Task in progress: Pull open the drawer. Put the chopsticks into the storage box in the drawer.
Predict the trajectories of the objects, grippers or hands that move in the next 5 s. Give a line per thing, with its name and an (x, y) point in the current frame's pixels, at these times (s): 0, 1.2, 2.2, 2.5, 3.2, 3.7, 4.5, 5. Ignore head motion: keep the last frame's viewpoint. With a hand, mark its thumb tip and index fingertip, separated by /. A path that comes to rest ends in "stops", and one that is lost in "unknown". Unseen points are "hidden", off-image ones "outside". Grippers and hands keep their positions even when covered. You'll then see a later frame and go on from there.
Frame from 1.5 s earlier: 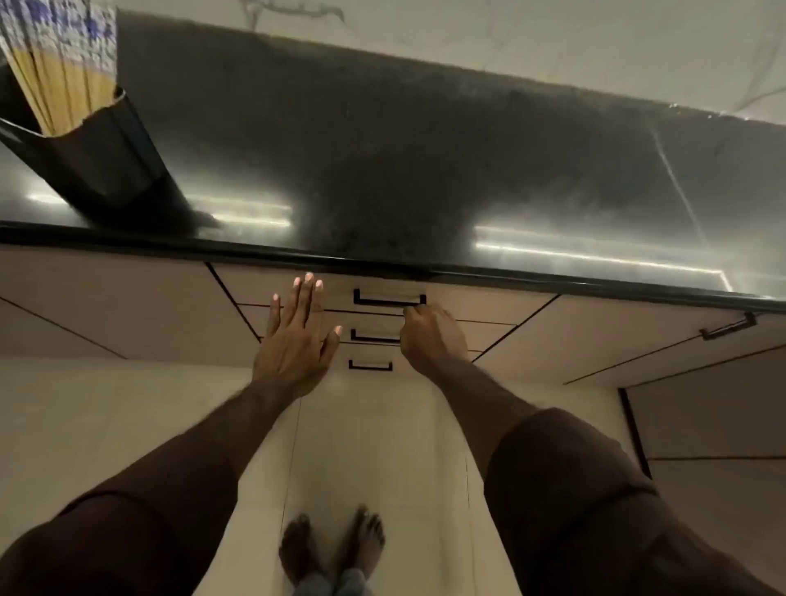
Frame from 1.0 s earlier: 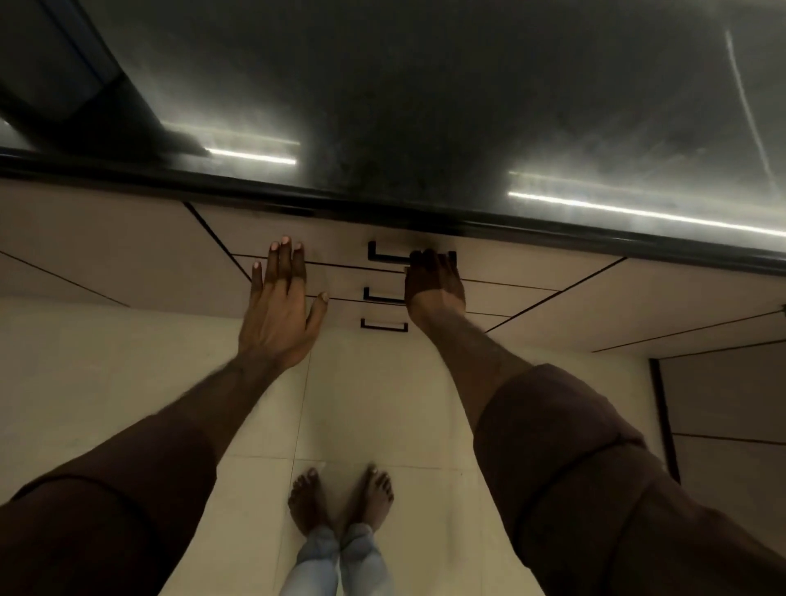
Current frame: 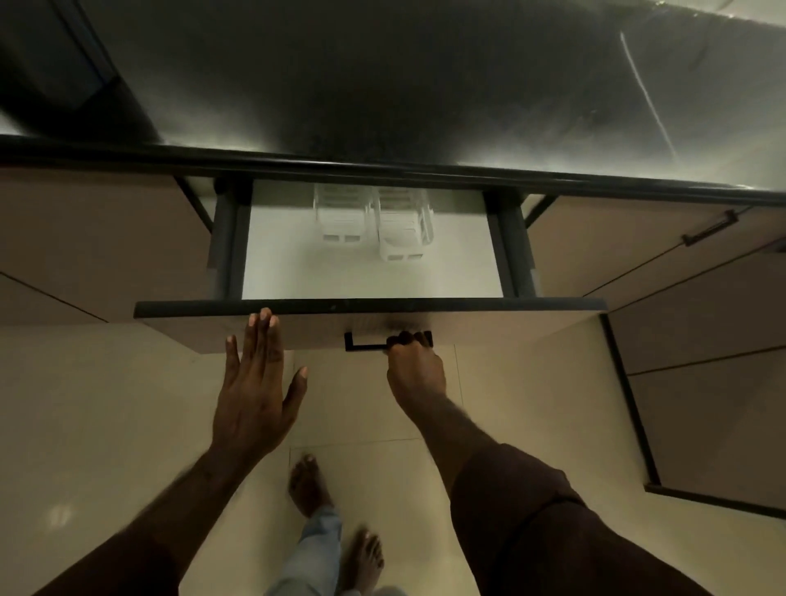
kitchen drawer with black handle: (372, 261) (380, 321) (448, 326) stops
left hand: (305, 370)/(270, 316) (299, 585)/(277, 507) outside outside outside outside outside outside
right hand: (391, 361)/(389, 344) (392, 536)/(392, 512) outside outside outside outside outside outside

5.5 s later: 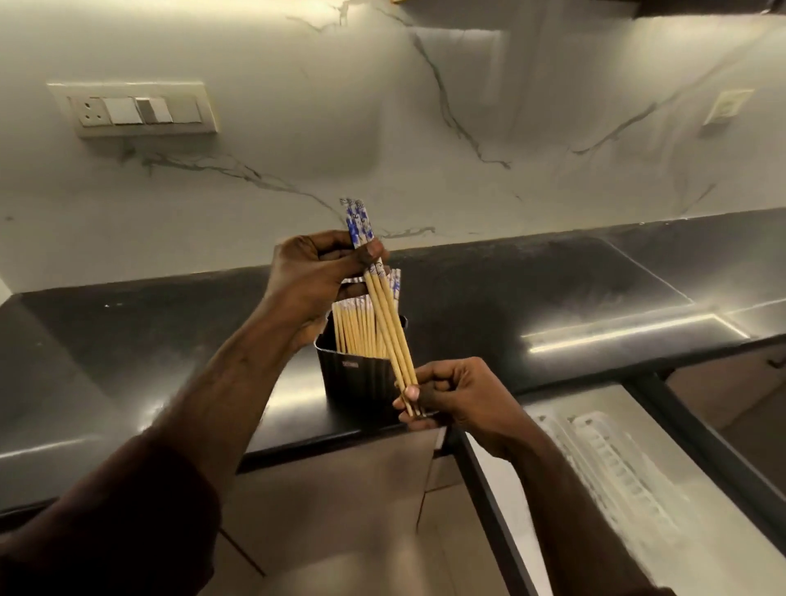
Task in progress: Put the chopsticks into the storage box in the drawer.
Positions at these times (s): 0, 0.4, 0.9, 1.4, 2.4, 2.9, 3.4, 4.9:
bunch of blue-patterned wooden chopsticks: (383, 307) (500, 402) (616, 484) (576, 484) (553, 497) stops
left hand: (378, 248)/(378, 245) (517, 351)/(507, 338) (627, 454)/(621, 444) (594, 468)/(574, 452) (581, 496)/(560, 483) (587, 395)/(586, 390) (415, 279)/(417, 271) (338, 292)/(339, 283)
right hand: (411, 392)/(399, 385) (536, 511)/(524, 505) (680, 557)/(671, 559) (618, 518)/(619, 524) (591, 526)/(586, 515) (600, 421)/(590, 411) (446, 303)/(436, 297) (336, 308)/(337, 294)

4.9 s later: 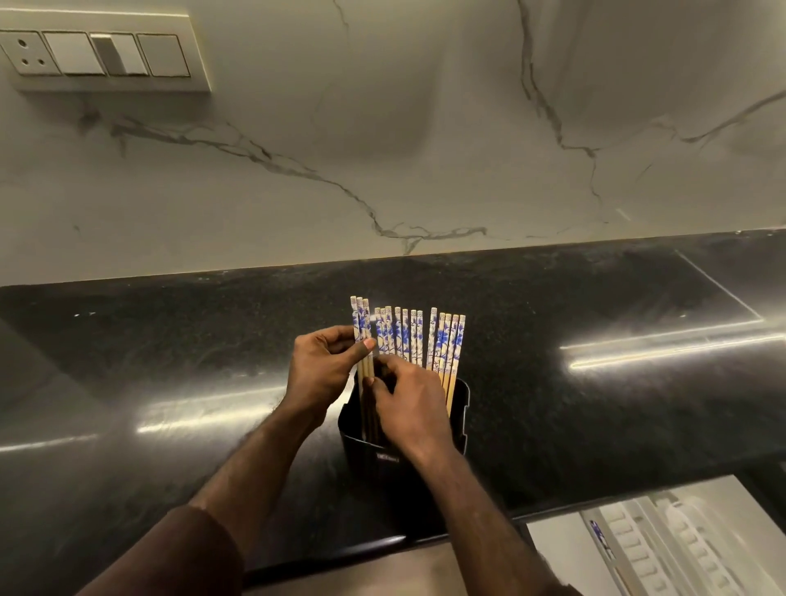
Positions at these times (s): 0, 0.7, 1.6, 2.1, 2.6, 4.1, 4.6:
bunch of blue-patterned wooden chopsticks: (366, 366) (421, 368) (770, 591) (663, 571) (651, 591) (644, 590) (644, 590)
left hand: (373, 345)/(374, 332) (434, 306)/(428, 272) outside (686, 564)/(670, 551) (666, 576)/(644, 562) (783, 533)/(770, 508) (725, 461)/(732, 447)
right hand: (371, 372)/(371, 347) (424, 450)/(412, 425) outside outside outside outside (779, 484)/(751, 479)

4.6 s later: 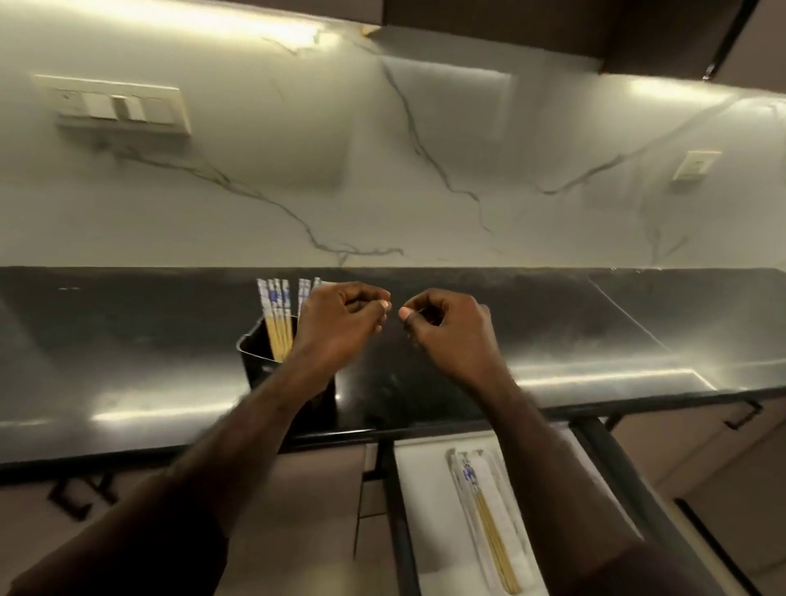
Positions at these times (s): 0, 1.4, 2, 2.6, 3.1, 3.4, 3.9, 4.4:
bunch of blue-patterned wooden chopsticks: hidden (259, 310) (249, 294) (252, 235) (438, 355) (571, 441) (537, 506) (508, 506)
left hand: (385, 303)/(390, 297) (279, 303)/(281, 295) (274, 280)/(273, 271) (283, 205)/(294, 194) (456, 311)/(457, 293) (573, 387)/(571, 372) (525, 465)/(520, 461) (503, 487)/(497, 484)
right hand: (404, 311)/(401, 315) (269, 329)/(277, 320) (266, 314)/(275, 305) (295, 291)/(292, 287) (450, 401)/(442, 398) (556, 473)/(548, 473) (537, 538)/(532, 543) (512, 526)/(518, 529)

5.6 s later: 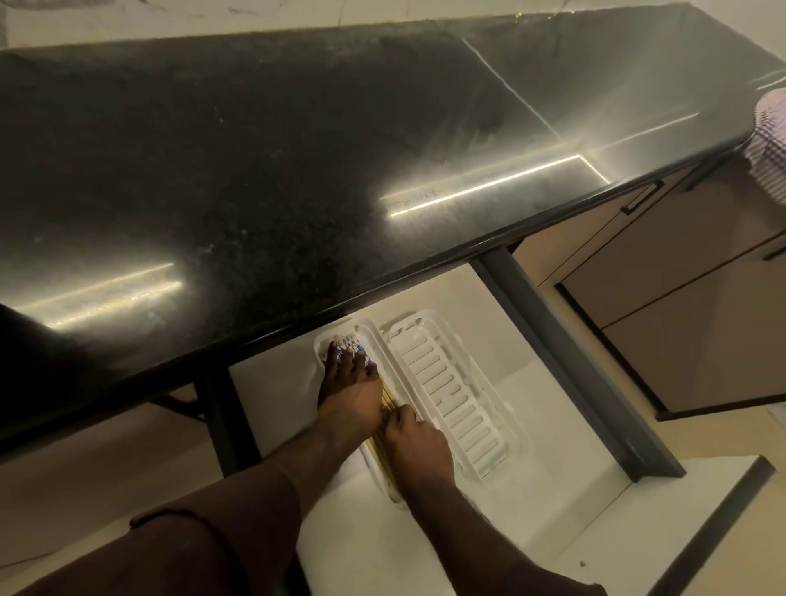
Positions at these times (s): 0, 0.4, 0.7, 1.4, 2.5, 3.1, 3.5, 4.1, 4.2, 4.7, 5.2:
bunch of blue-patterned wooden chopsticks: hidden hidden hidden hidden outside hidden hidden hidden outside (519, 410) (462, 393)
left hand: (382, 397)/(368, 353) (388, 385)/(387, 363) (370, 328)/(371, 284) unknown
right hand: (383, 433)/(397, 407) (400, 423)/(402, 397) (367, 363)/(386, 324) unknown

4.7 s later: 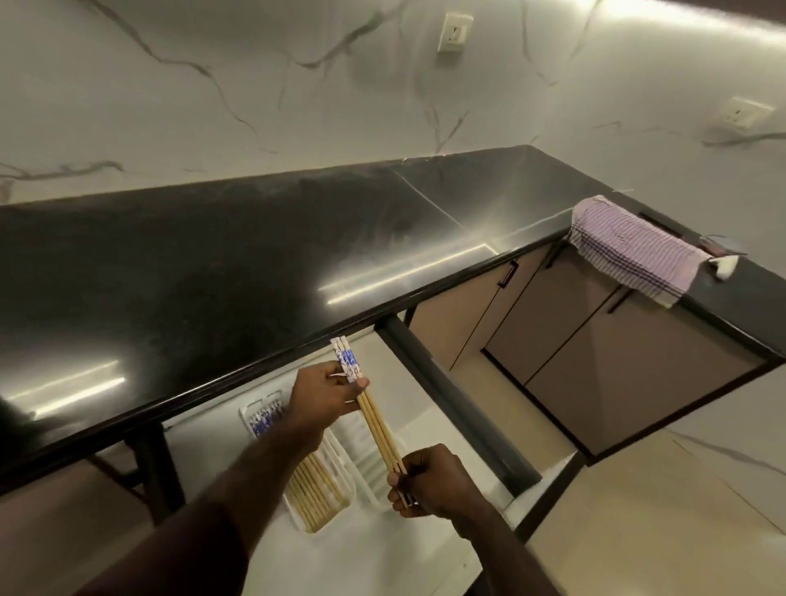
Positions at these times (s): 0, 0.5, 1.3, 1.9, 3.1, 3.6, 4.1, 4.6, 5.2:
bunch of blue-patterned wooden chopsticks: (375, 421) (361, 431) (351, 454) (350, 457) (353, 468) (353, 468) hidden hidden hidden
left hand: (364, 385)/(360, 379) (356, 410)/(339, 402) (358, 433)/(347, 432) (356, 438)/(343, 442) (361, 396)/(360, 390) (105, 337)/(119, 308) outside outside outside
right hand: (403, 482)/(395, 487) (394, 467)/(383, 476) (362, 476)/(375, 475) (353, 476)/(373, 468) (363, 408)/(366, 402) (176, 358)/(193, 355) outside outside outside

